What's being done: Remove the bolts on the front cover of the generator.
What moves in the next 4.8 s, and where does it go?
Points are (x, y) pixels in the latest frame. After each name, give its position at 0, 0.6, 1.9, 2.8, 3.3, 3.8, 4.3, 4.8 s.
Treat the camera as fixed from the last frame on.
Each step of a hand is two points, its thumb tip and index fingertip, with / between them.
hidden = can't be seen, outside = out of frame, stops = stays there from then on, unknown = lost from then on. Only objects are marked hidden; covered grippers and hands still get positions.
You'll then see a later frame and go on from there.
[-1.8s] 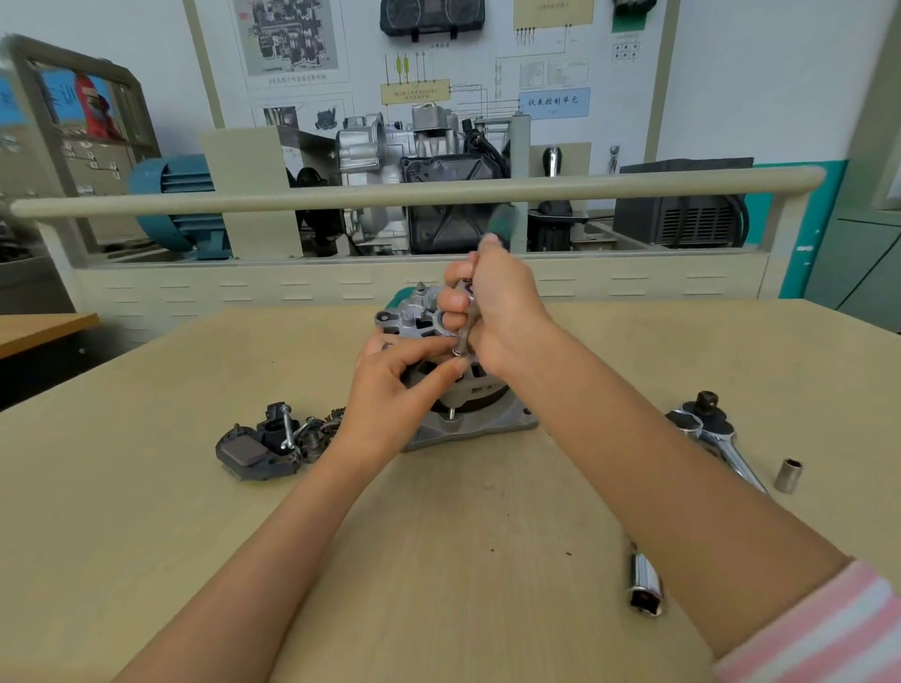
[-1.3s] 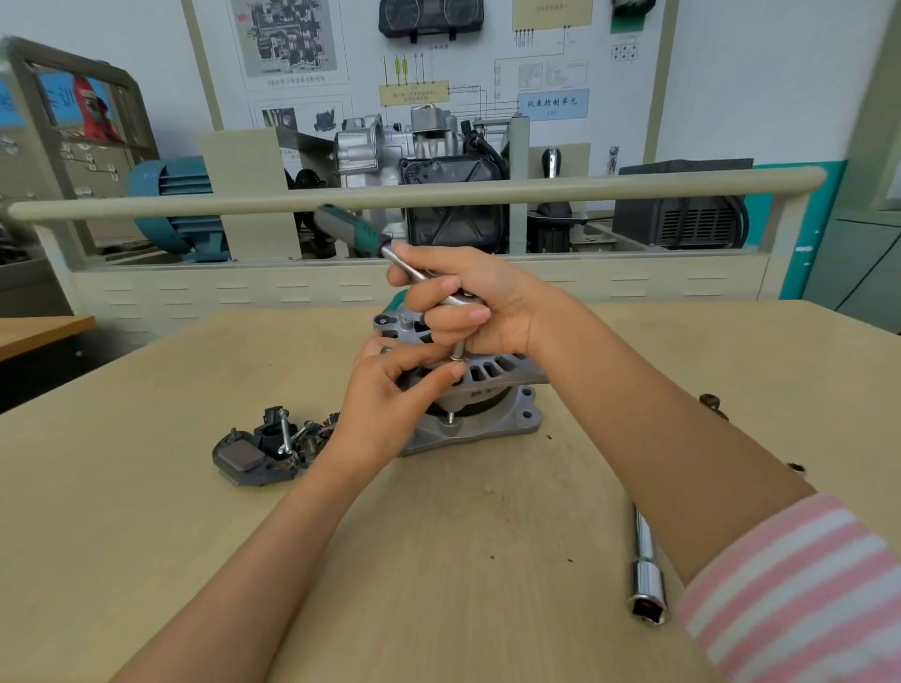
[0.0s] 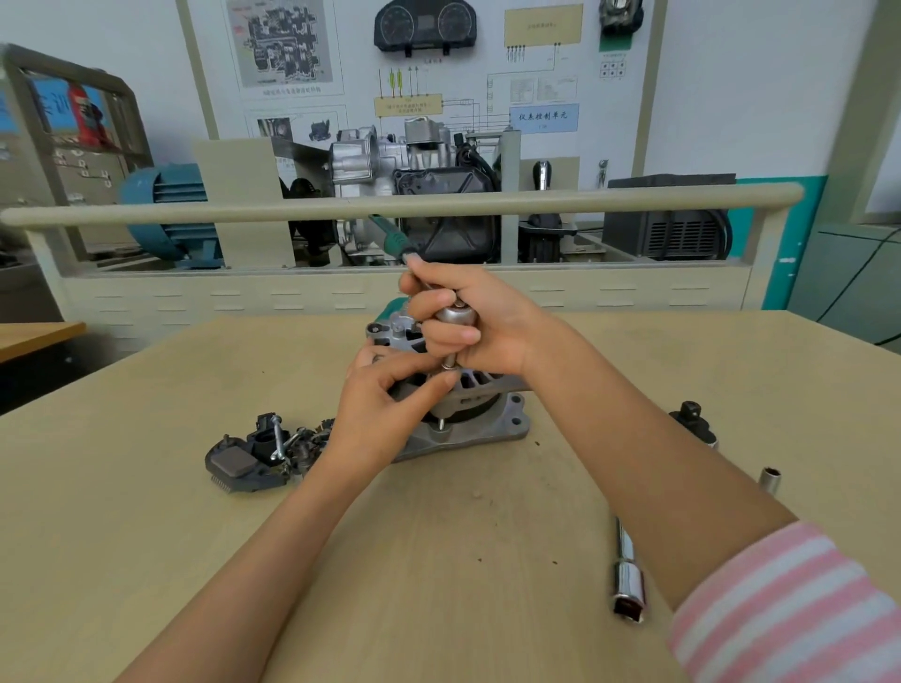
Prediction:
green-handled ratchet wrench: (418, 265) (422, 264) (421, 262) (512, 282) (442, 264) (420, 267) (456, 264) (525, 295)
right hand: (409, 263)/(409, 289) (403, 270)/(405, 287) (409, 268)/(418, 289) (481, 276)/(461, 290) (430, 265)/(414, 287) (410, 273)/(417, 294) (438, 270)/(431, 286) (484, 293)/(471, 296)

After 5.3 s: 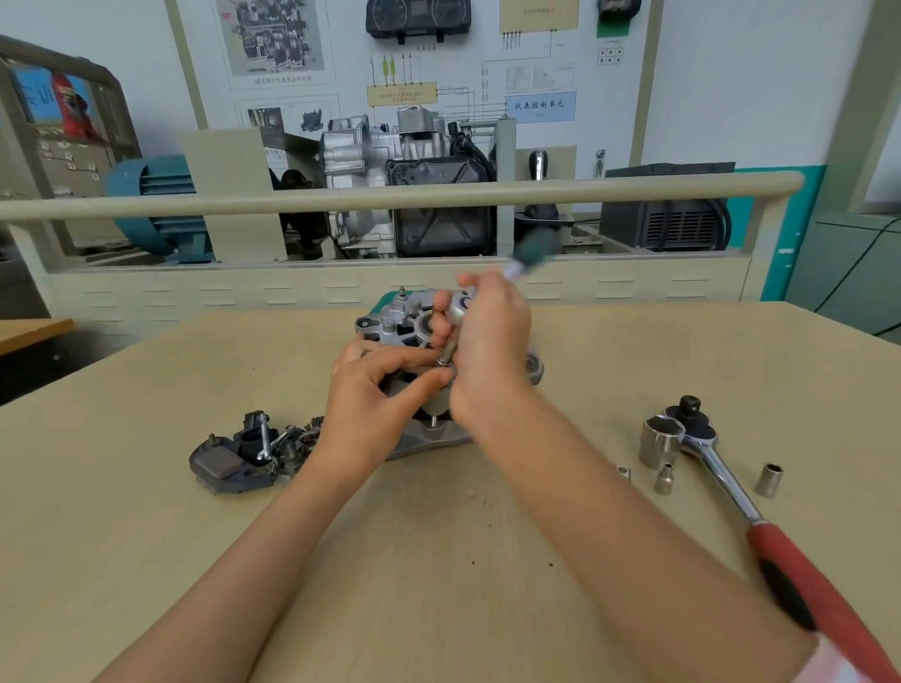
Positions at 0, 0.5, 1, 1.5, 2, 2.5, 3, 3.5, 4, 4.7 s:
green-handled ratchet wrench: (510, 273) (391, 259) (422, 257) (482, 263) (533, 300) (563, 263) (557, 323) (545, 337) (546, 339) (555, 333)
long silver bolt: (436, 399) (433, 398) (432, 399) (429, 401) (429, 400) (429, 398) (434, 395) (430, 372) (281, 418) hidden
left hand: (450, 369)/(448, 355) (445, 366)/(449, 366) (446, 365)/(449, 360) (444, 371)/(447, 351) (440, 376)/(445, 354) (446, 376)/(453, 367) (454, 363)/(440, 369) (444, 335)/(441, 333) (302, 364)/(288, 385) (367, 304)/(396, 311)
right hand: (474, 277)/(457, 281) (384, 267)/(366, 286) (406, 266)/(398, 274) (447, 267)/(437, 273) (491, 290)/(466, 308) (519, 262)/(517, 265) (533, 310)/(528, 324) (517, 342)/(509, 348) (516, 346)/(509, 350) (525, 343)/(512, 346)

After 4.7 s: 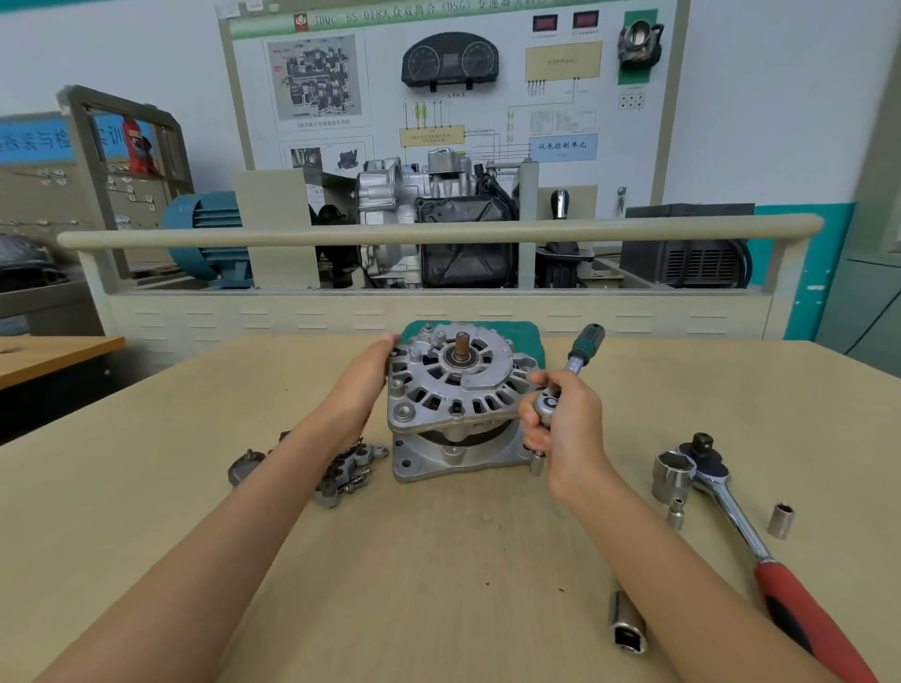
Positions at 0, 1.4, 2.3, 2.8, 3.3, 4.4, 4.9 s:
green-handled ratchet wrench: (570, 369) (596, 364) (521, 299) (474, 317) (546, 343) (445, 313) (529, 325)
silver generator (alternator): (459, 397) (487, 395) (445, 393) (440, 391) (437, 397) (468, 401) (450, 398)
left hand: (397, 336)/(422, 342) (448, 326)/(457, 335) (381, 383)/(378, 364) (454, 397)/(488, 391) (478, 426)/(479, 414) (502, 416)/(513, 389) (488, 427)/(487, 393)
right hand: (541, 377)/(529, 379) (560, 366)/(557, 366) (498, 299)/(493, 303) (452, 327)/(439, 335) (502, 347)/(506, 326) (447, 354)/(433, 340) (480, 338)/(478, 319)

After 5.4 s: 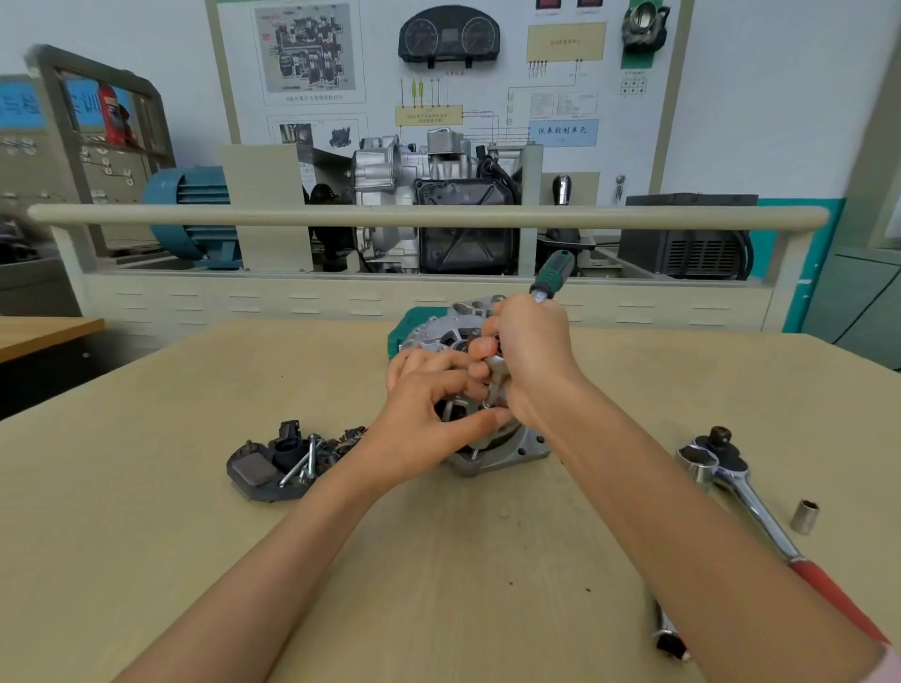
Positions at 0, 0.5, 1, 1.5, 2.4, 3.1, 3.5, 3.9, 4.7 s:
green-handled ratchet wrench: (536, 299) (509, 290) (491, 277) (454, 291) (429, 295) (567, 314) (417, 303) (595, 349) (536, 296)
silver generator (alternator): (467, 391) (470, 398) (488, 390) (475, 397) (480, 397) stops
long silver bolt: (479, 442) (492, 439) (490, 427) (473, 436) stops
left hand: (510, 418)/(493, 400) (528, 419)/(507, 407) (521, 391)/(501, 390) (501, 413)/(502, 393) (502, 411)/(512, 392) (491, 407)/(496, 396) (506, 411)/(518, 384) (496, 410)/(504, 386) (508, 414)/(511, 383)
right hand: (500, 328)/(491, 302) (480, 323)/(478, 310) (477, 312)/(478, 297) (427, 310)/(412, 314) (406, 280)/(440, 317) (533, 314)/(516, 310) (404, 297)/(452, 325) (547, 331)/(526, 326) (497, 297)/(493, 320)

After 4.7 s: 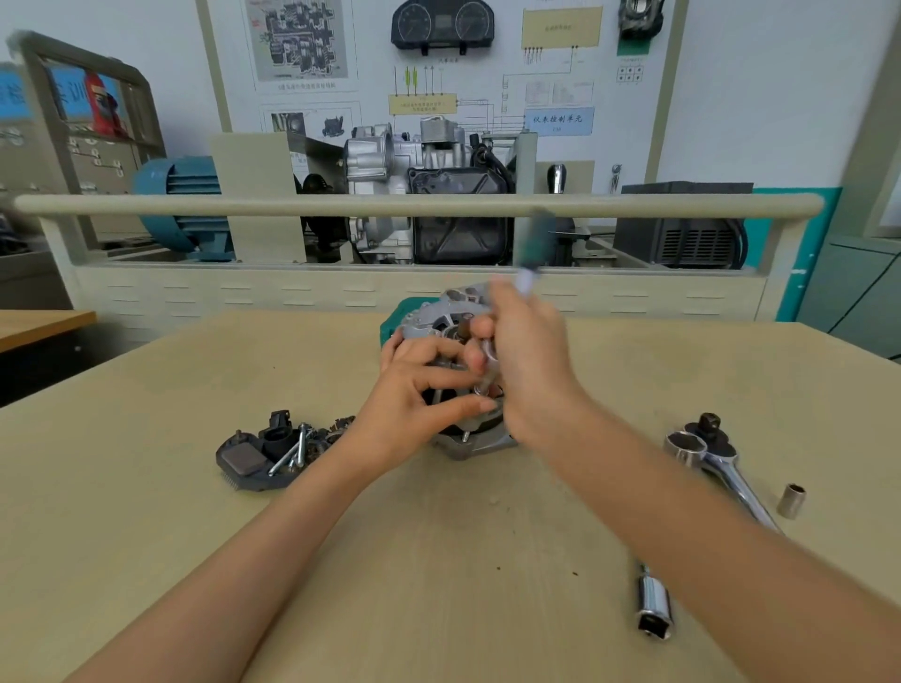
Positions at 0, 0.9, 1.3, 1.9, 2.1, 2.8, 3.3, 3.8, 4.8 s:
green-handled ratchet wrench: (524, 282) hidden hidden (431, 285) (429, 281) (522, 281) (512, 279) (510, 281) (576, 319)
left hand: (497, 400)/(500, 370) (494, 399)/(502, 382) (498, 400)/(516, 379) (495, 399)/(513, 372) (491, 399)/(509, 373) (496, 399)/(508, 383) (492, 395)/(499, 389) (495, 398)/(501, 386) (497, 397)/(499, 371)

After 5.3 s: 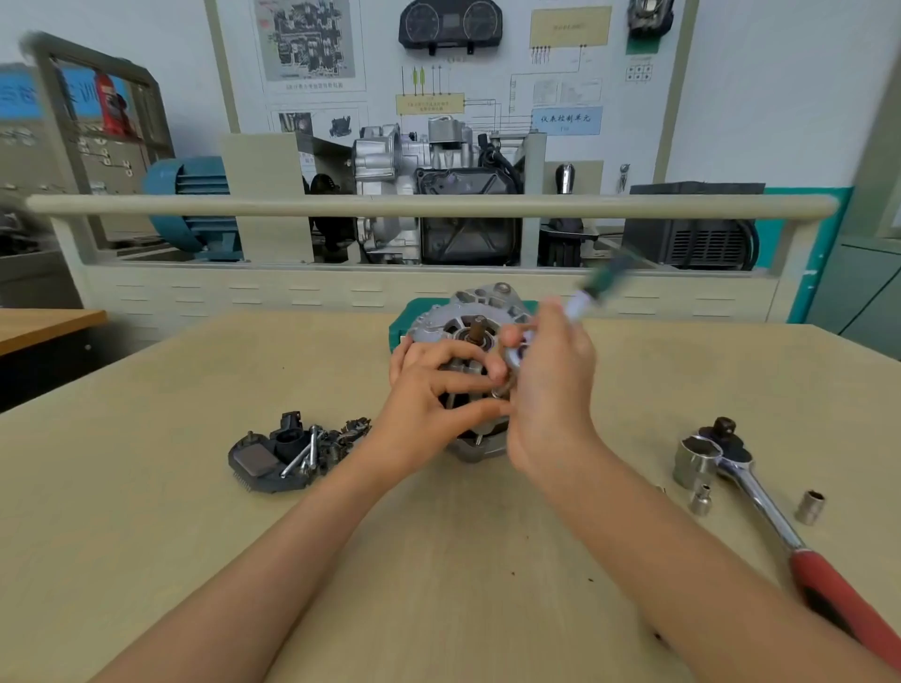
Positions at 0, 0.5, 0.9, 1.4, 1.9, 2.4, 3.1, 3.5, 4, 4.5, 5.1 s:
green-handled ratchet wrench: (574, 306) (460, 281) (430, 303) (493, 286) (601, 329) (436, 293) (427, 304) (541, 278) (573, 303) (441, 287) (453, 289)
left hand: (510, 399)/(516, 382) (514, 402)/(522, 366) (504, 399)/(511, 357) (508, 395)/(510, 385) (508, 399)/(511, 381) (508, 398)/(526, 376) (515, 402)/(533, 367) (513, 397)/(515, 389) (509, 397)/(518, 386) (512, 395)/(517, 391) (511, 399)/(531, 359)
right hand: (534, 302)/(523, 325) (443, 295)/(462, 324) (429, 315)/(450, 335) (473, 293)/(484, 307) (543, 317)/(515, 313) (424, 289)/(426, 324) (420, 291)/(449, 334) (500, 292)/(498, 300) (531, 296)/(517, 316) (441, 287)/(453, 315) (430, 317)/(462, 337)

